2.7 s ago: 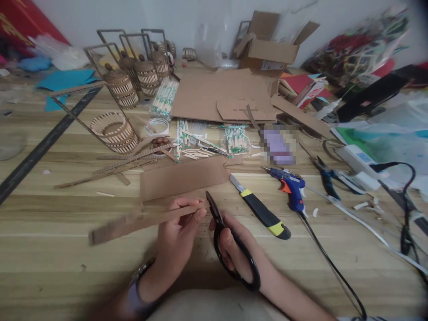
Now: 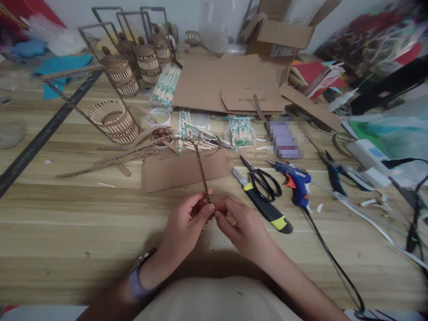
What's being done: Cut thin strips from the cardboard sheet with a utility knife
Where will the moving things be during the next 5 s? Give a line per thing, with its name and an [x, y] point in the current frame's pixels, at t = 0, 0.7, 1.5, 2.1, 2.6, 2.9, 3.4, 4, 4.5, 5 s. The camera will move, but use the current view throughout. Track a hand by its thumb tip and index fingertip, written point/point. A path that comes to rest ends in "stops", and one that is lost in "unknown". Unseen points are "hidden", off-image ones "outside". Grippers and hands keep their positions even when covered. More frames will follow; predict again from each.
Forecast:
thin corrugated cardboard strip: [203, 176] [223, 173] [230, 171] [214, 180] [216, 182] [219, 181] [216, 182] [218, 182] [218, 181] [223, 182]
left hand: [215, 203]/[215, 195] [216, 208]/[218, 212] [207, 205]/[213, 209] [211, 213]/[218, 217] [211, 216]/[217, 223] [219, 213]/[222, 205] [214, 212]/[220, 217] [216, 212]/[220, 212] [210, 209]/[218, 211] [211, 210]/[220, 215]
right hand: [217, 211]/[214, 221] [222, 206]/[221, 215] [217, 213]/[215, 210] [224, 215]/[219, 218] [227, 212]/[227, 217] [228, 213]/[222, 216] [226, 213]/[221, 217] [228, 214]/[225, 218] [220, 216]/[215, 221] [226, 214]/[222, 220]

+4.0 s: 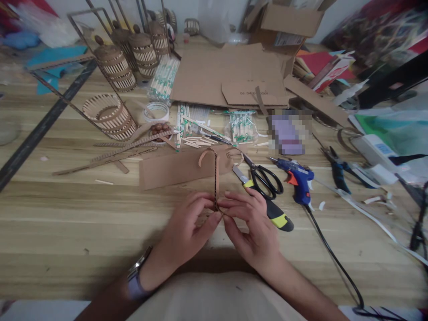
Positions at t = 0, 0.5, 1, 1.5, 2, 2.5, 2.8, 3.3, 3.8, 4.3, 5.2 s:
left hand: [214, 210]/[219, 210] [209, 207]/[217, 209] [209, 209]/[219, 213] [214, 206]/[223, 211] [217, 210]/[222, 219] [214, 207]/[220, 219] [219, 209]/[224, 215] [217, 208]/[222, 219] [217, 205]/[222, 215] [220, 210]/[225, 218] [220, 210]/[225, 217]
right hand: [227, 213]/[224, 217] [219, 214]/[213, 220] [225, 213]/[221, 219] [218, 213]/[215, 212] [229, 211]/[223, 214] [226, 211]/[222, 219] [228, 213]/[222, 220] [226, 211]/[222, 218] [222, 212]/[219, 215] [227, 211]/[223, 215] [228, 209]/[225, 213]

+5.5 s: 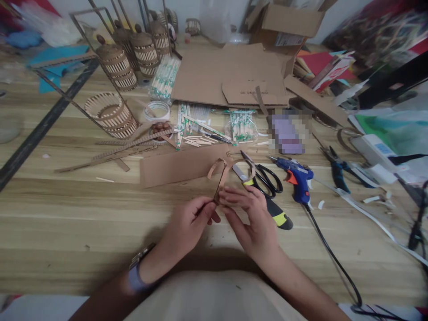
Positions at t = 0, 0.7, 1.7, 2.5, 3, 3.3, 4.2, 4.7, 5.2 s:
black and yellow utility knife: [271, 207] [250, 190] [255, 215] [250, 221] [253, 222] [252, 222] [250, 225] [251, 228] [253, 228]
thin corrugated cardboard strip: [221, 180] [209, 174] [212, 176] [216, 180] [218, 182] [218, 184] [215, 189] [218, 193] [212, 191]
left hand: [215, 201]/[217, 215] [200, 189]/[200, 210] [197, 188]/[202, 207] [203, 198]/[206, 215] [204, 200]/[209, 217] [205, 200]/[209, 218] [208, 206]/[209, 226] [208, 208]/[207, 228] [212, 211]/[215, 224]
right hand: [228, 205]/[227, 199] [250, 194]/[253, 180] [245, 213]/[238, 190] [227, 217]/[211, 193] [230, 218]/[213, 196] [229, 219]/[212, 197] [231, 226]/[215, 210] [231, 228]/[211, 206] [229, 223]/[212, 202]

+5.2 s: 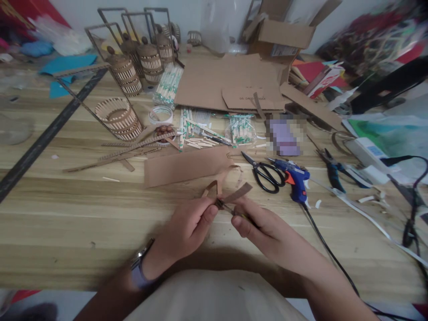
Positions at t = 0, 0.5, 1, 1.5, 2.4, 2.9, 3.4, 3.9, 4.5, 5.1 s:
black and yellow utility knife: [252, 220] [249, 216] [261, 223] stops
thin corrugated cardboard strip: [214, 188] [216, 179] [221, 180] [219, 178] [219, 178] [219, 176] [224, 175] [226, 174] [224, 176] [219, 176]
thin brown paper liner strip: hidden hidden hidden hidden hidden hidden hidden hidden [246, 207] [253, 220]
left hand: [215, 206]/[217, 219] [210, 198]/[212, 205] [215, 202]/[216, 214] [217, 205]/[219, 215] [217, 207]/[221, 211] [215, 206]/[219, 217] [219, 205]/[224, 211] [219, 207]/[223, 217] [219, 207]/[219, 224] [220, 206]/[221, 219]
right hand: [230, 217]/[214, 198] [232, 214]/[233, 209] [221, 208]/[216, 202] [225, 204]/[220, 206] [228, 205]/[223, 207] [227, 208]/[223, 210] [229, 210]/[223, 210] [233, 209]/[227, 210] [232, 208]/[228, 211] [229, 208]/[227, 213]

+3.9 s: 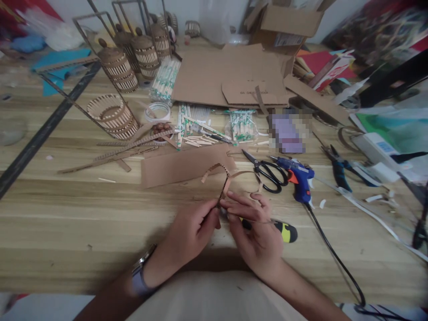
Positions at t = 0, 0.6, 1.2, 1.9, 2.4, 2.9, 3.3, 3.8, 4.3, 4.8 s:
thin corrugated cardboard strip: [225, 175] [223, 177] [218, 177] [215, 179] [214, 181] [210, 178] [213, 178] [212, 184] [212, 181] [210, 189]
thin brown paper liner strip: hidden [246, 210] [254, 224] [256, 222] [259, 220] [255, 229] [259, 220] [262, 222] [263, 226] [251, 208]
left hand: [218, 209]/[222, 220] [218, 210]/[218, 227] [219, 209]/[220, 222] [218, 209]/[222, 220] [219, 209]/[224, 216] [214, 208]/[219, 220] [218, 208]/[220, 219] [220, 210]/[219, 224] [218, 212]/[216, 228] [217, 210]/[220, 223]

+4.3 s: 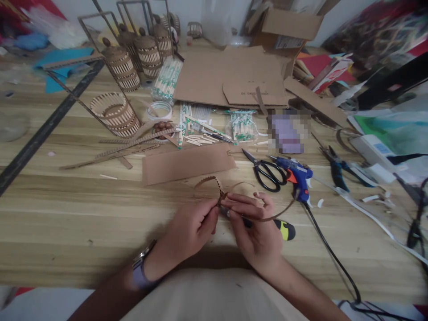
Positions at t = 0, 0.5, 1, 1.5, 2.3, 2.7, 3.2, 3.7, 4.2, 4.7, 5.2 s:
thin corrugated cardboard strip: [213, 178] [211, 186] [225, 189] [161, 161] [127, 147] stops
thin brown paper liner strip: [262, 219] [251, 203] [277, 189] [285, 194] [346, 130] [325, 141] stops
rectangular cardboard sheet: [189, 163] [189, 163] [189, 163] [189, 163] [189, 163] [199, 162] [187, 185] [189, 195] [190, 201] [193, 193] [194, 191]
narrow flat cardboard piece: hidden hidden hidden hidden hidden hidden [206, 150] [206, 150] [203, 150] [197, 158] [192, 147]
left hand: [218, 208]/[216, 224] [218, 207]/[220, 220] [225, 214]/[221, 232] [160, 183]/[165, 190] [177, 173]/[177, 157] [182, 176]/[182, 157] [174, 184]/[183, 177] unknown
right hand: [232, 209]/[229, 211] [228, 209]/[225, 213] [256, 191]/[254, 195] [265, 194]/[269, 200] [321, 138]/[312, 140] [309, 151]/[308, 145] [255, 236]/[250, 212] [246, 235]/[242, 212] [226, 211]/[210, 177] [226, 207]/[215, 174] [225, 202]/[219, 171]

